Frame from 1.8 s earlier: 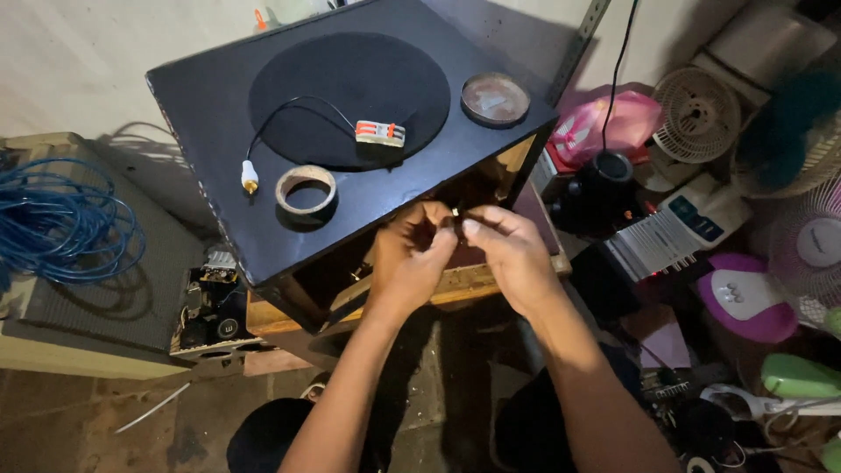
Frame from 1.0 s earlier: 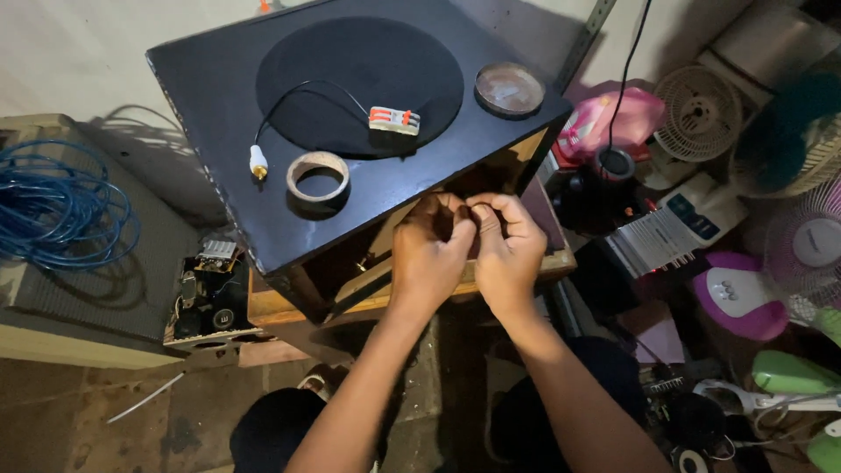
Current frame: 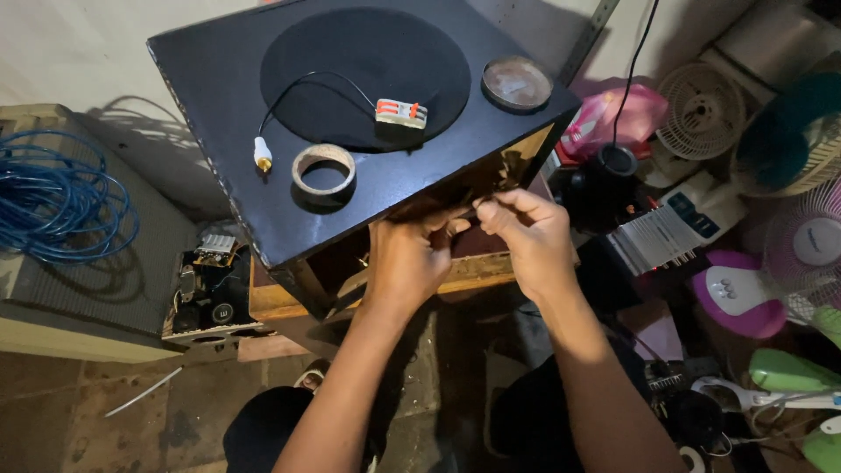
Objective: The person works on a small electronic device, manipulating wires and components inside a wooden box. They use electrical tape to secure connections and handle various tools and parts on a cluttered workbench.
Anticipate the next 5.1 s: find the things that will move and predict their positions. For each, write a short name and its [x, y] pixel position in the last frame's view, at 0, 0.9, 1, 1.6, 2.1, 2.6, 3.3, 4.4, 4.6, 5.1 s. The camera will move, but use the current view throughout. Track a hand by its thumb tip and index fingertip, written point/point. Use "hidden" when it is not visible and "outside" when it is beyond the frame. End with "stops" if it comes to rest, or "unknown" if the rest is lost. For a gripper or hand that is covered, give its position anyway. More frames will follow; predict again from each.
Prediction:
black-taped wire with small white connector: [473, 209] [464, 222] [463, 238] [464, 280] [460, 269] [457, 264] [451, 262] stops
left hand: [446, 230]/[456, 235] [447, 212]/[450, 207] [457, 225]/[457, 226] [447, 257]/[449, 257] [453, 251]/[448, 246] [458, 255]/[452, 240] [453, 258]/[462, 244] [449, 250]/[456, 232] [449, 250]/[454, 232] [456, 253]/[447, 244]
right hand: [481, 207]/[484, 200] [472, 227]/[470, 217] [472, 235]/[471, 224] [476, 273]/[462, 275] [469, 269]/[459, 269] [459, 259]/[453, 270] [460, 267]/[457, 272] [459, 262]/[455, 255] [459, 264]/[450, 263] [459, 259]/[455, 262]

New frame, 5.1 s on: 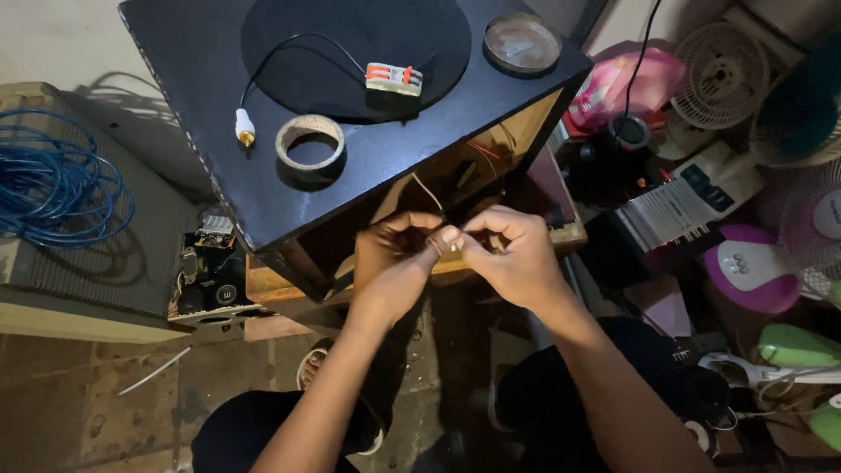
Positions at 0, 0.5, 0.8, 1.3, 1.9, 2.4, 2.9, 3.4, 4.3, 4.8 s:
left hand: [457, 231]/[447, 222] [440, 227]/[437, 225] [443, 226]/[440, 228] [445, 234]/[448, 231] [435, 231]/[441, 232] [431, 231]/[438, 229] [438, 226]/[446, 220] [440, 221]/[440, 218] [439, 209]/[451, 219] [435, 209]/[450, 224]

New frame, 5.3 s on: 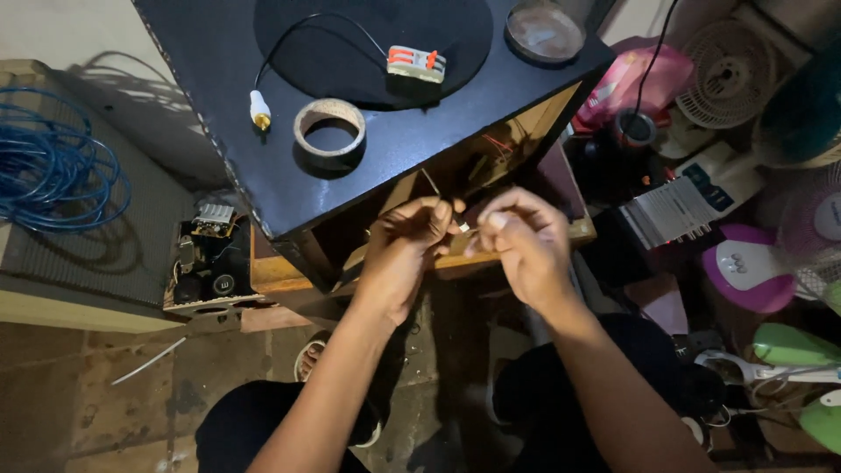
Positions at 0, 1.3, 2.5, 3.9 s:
black-taped wire with small white connector: [459, 223] [522, 180] [520, 166] [516, 164]
left hand: [451, 201]/[459, 210] [505, 181]/[516, 178] [515, 175]/[525, 165] [508, 174]/[519, 157]
right hand: [491, 215]/[481, 220] [538, 172]/[521, 170] [535, 163]/[535, 157] [528, 165]/[528, 165]

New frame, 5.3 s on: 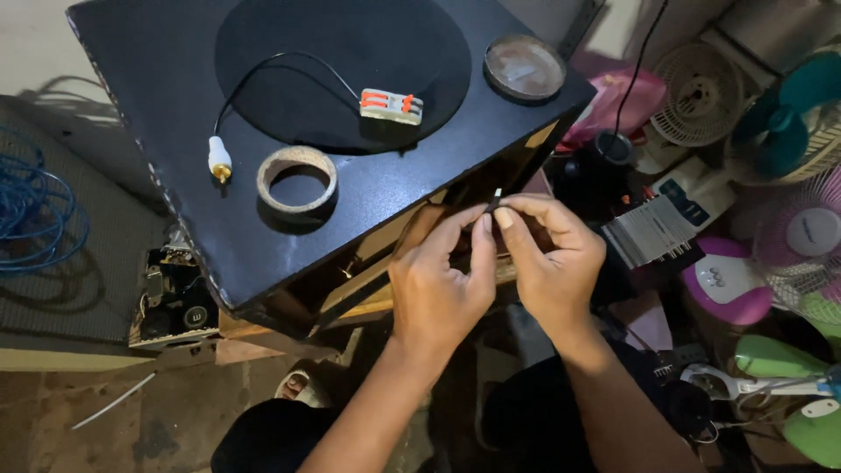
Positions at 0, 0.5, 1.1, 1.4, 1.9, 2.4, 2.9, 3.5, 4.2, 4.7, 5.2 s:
black-taped wire with small white connector: [494, 202] [502, 209] [498, 211] [489, 203] [492, 206] [495, 214] [470, 183] [464, 194] [457, 208] stops
left hand: [486, 213]/[491, 199] [496, 227]/[505, 213] [482, 224]/[485, 215] [483, 202]/[481, 203] [484, 223]/[486, 214] [484, 223]/[491, 214] [462, 193]/[454, 188] [346, 243]/[358, 250] [444, 219]/[450, 218] [443, 197]/[446, 188] [450, 221]/[446, 208]
right hand: [506, 208]/[504, 205] [511, 213]/[507, 211] [509, 217]/[505, 215] [501, 209]/[496, 205] [501, 209]/[495, 207] [504, 217]/[497, 215] [507, 198]/[494, 193] [549, 201]/[536, 196] [470, 437]/[419, 410] unknown

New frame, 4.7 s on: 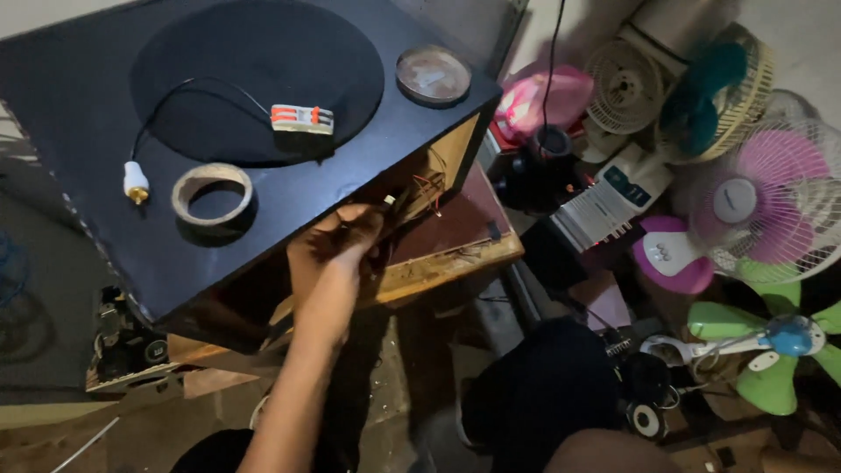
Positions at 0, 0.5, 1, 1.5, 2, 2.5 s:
black-taped wire with small white connector: [385, 208] [382, 210] [412, 212] [420, 212] [416, 224] [409, 214]
left hand: [372, 203]/[378, 195] [381, 225]/[377, 213] [409, 222]/[407, 213] [423, 224]/[421, 209] [406, 227]/[410, 217] [398, 228]/[403, 220]

